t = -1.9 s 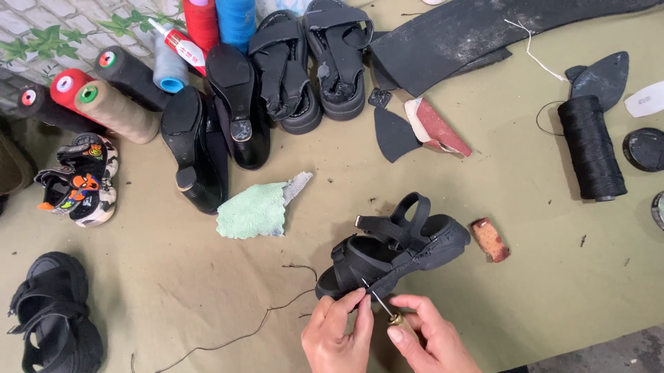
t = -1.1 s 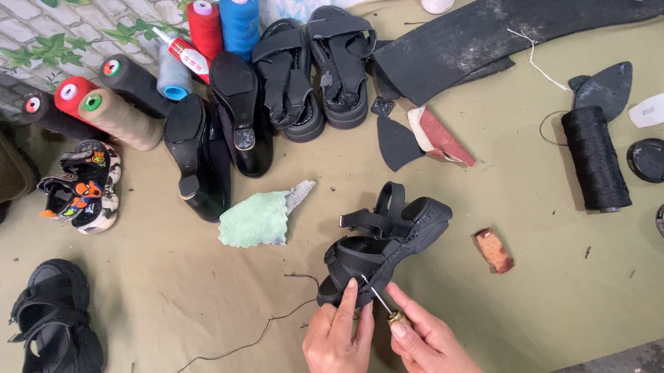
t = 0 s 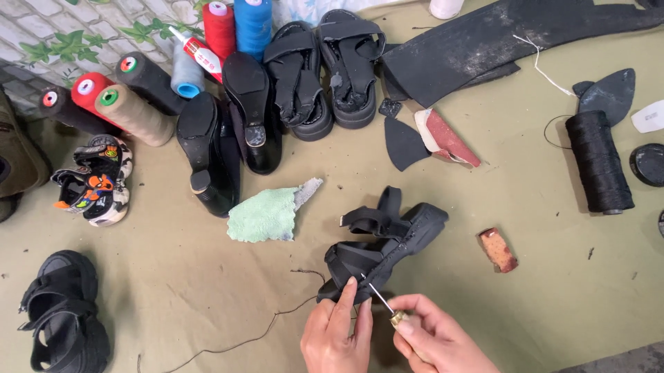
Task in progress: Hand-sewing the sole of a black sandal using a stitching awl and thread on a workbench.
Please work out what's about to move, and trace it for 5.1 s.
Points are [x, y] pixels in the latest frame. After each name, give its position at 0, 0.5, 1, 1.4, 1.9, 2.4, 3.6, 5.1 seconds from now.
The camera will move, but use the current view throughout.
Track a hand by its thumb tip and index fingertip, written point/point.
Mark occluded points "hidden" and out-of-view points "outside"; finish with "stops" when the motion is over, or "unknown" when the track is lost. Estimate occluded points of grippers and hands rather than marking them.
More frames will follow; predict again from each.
right hand: [401, 323]/[387, 315] [405, 311]/[378, 319] [405, 320]/[378, 315] [402, 337]/[391, 297] [416, 318]/[382, 304] [405, 327]/[389, 298] [422, 319]/[387, 308] [422, 327]/[404, 303]

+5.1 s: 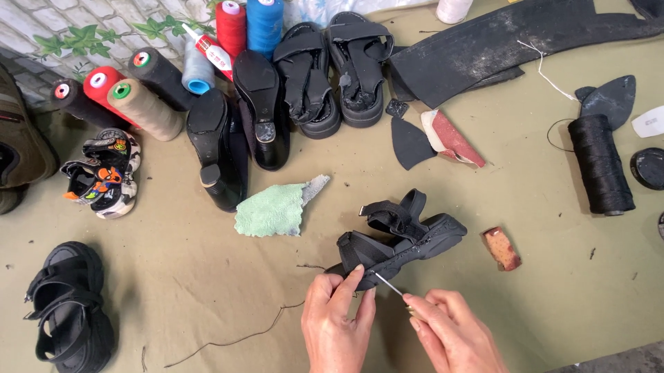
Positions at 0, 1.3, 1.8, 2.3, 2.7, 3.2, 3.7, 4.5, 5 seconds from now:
wooden-handled stitching awl: [413, 308] [424, 309] [420, 312] [415, 314] [412, 318] [418, 309] [420, 303] [424, 311] [429, 305]
right hand: [426, 323]/[409, 299] [439, 323]/[421, 297] [418, 328]/[416, 318] [416, 326]/[410, 316] [421, 312]/[400, 330] [422, 325]/[415, 302] [430, 320]/[424, 297] [431, 325]/[423, 308] [436, 324]/[430, 297]

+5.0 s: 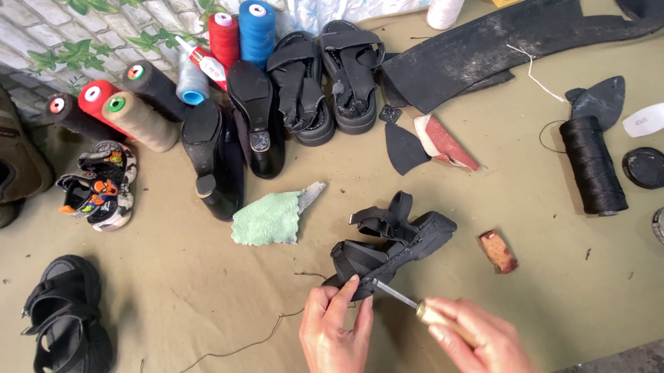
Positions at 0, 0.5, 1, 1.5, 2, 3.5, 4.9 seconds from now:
black platform sandal with stitched sole: [391, 250] [392, 250] [387, 247] [389, 250] [416, 266] [423, 278] [425, 284]
wooden-handled stitching awl: [426, 312] [427, 316] [426, 312] [424, 305] [435, 308] [423, 301] [413, 313]
left hand: [365, 296]/[354, 278] [364, 296]/[355, 280] [361, 294]/[348, 278] [360, 299]/[349, 284] [382, 304]/[373, 289] [389, 331]/[389, 318] [359, 313]/[365, 306]
right hand: [433, 331]/[427, 304] [438, 324]/[427, 314] [439, 329]/[431, 307] [433, 326]/[425, 294] [443, 328]/[434, 296] [418, 321]/[415, 278] [412, 330]/[410, 294]

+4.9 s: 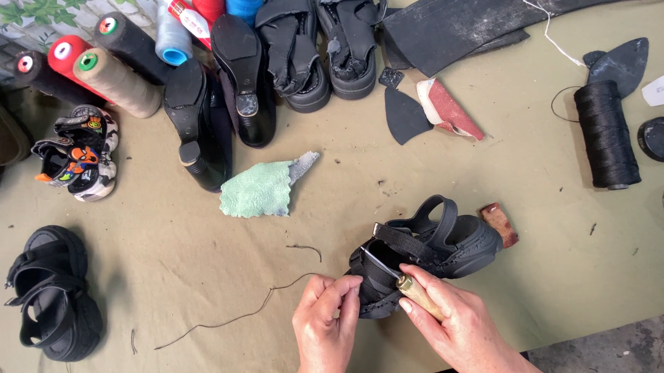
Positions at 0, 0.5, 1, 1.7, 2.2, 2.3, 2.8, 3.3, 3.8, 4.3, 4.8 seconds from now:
black platform sandal with stitched sole: [421, 257] [423, 256] [422, 256] [418, 250] [423, 247] [422, 246] [421, 245] [421, 248] [421, 246] [419, 244] [415, 240]
wooden-handled stitching awl: [408, 286] [408, 284] [407, 285] [411, 271] [415, 271] [423, 274] [452, 326] [445, 329] [438, 326] [432, 324] [423, 316]
long strand of black thread: [255, 312] [255, 311] [256, 312] [231, 300] stops
left hand: [352, 286]/[358, 279] [347, 285]/[355, 278] [343, 284]/[353, 277] [291, 313]/[282, 288] [400, 293]/[391, 277] [400, 292]/[391, 278] [392, 293]/[386, 281] [393, 297]/[389, 284] [392, 295]/[390, 288] [387, 295]/[394, 288] [386, 289]/[391, 281]
right hand: [406, 303]/[405, 267] [405, 304]/[404, 268] [405, 305]/[403, 266] [409, 292]/[407, 256] [413, 293]/[410, 252] [422, 298]/[418, 255] [465, 335]/[440, 298] [465, 337]/[436, 307] [462, 335]/[433, 304] [446, 335]/[426, 302] [431, 322]/[417, 297]

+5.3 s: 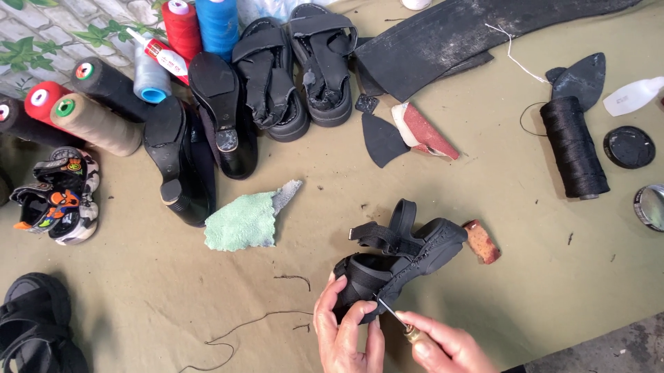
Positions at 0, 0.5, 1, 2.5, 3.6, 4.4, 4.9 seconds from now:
wooden-handled stitching awl: [414, 335] [412, 330] [408, 325] [399, 316] [407, 326] [406, 329] [404, 331]
left hand: [371, 314]/[376, 306] [366, 313]/[372, 303] [364, 313]/[369, 302] [361, 310]/[368, 295] [342, 327]/[344, 314] [379, 313]/[366, 307] [378, 312]/[369, 301]
right hand: [416, 341]/[398, 318] [420, 337]/[394, 312] [414, 329]/[390, 308] [400, 327]/[388, 292] [412, 338]/[397, 296] [410, 342]/[401, 300] [408, 340]/[397, 303]

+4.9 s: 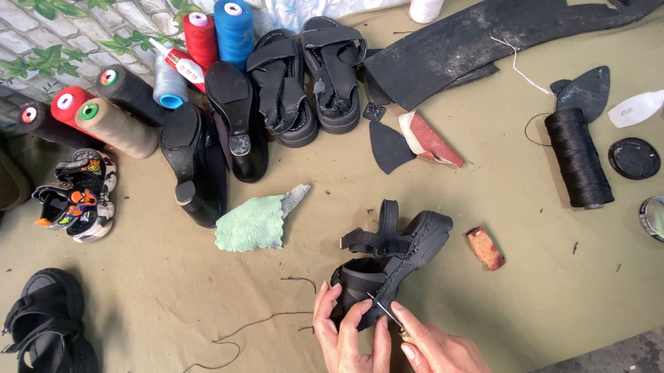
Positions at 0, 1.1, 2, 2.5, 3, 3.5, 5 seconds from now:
wooden-handled stitching awl: [407, 336] [406, 330] [401, 325] [402, 322] [397, 322] [401, 327] [402, 331]
long strand of black thread: [228, 337] [228, 337] [228, 337] [228, 337] [228, 337] [228, 337] outside
left hand: [381, 315]/[372, 304] [375, 316]/[370, 302] [372, 311]/[368, 299] [373, 307]/[370, 295] [370, 309]/[367, 299] [315, 326]/[307, 295] [344, 303]/[346, 312]
right hand: [410, 345]/[400, 308] [411, 341]/[399, 302] [401, 335]/[390, 294] [401, 331]/[392, 289] [397, 333]/[385, 289] [405, 338]/[393, 298] [406, 339]/[394, 306]

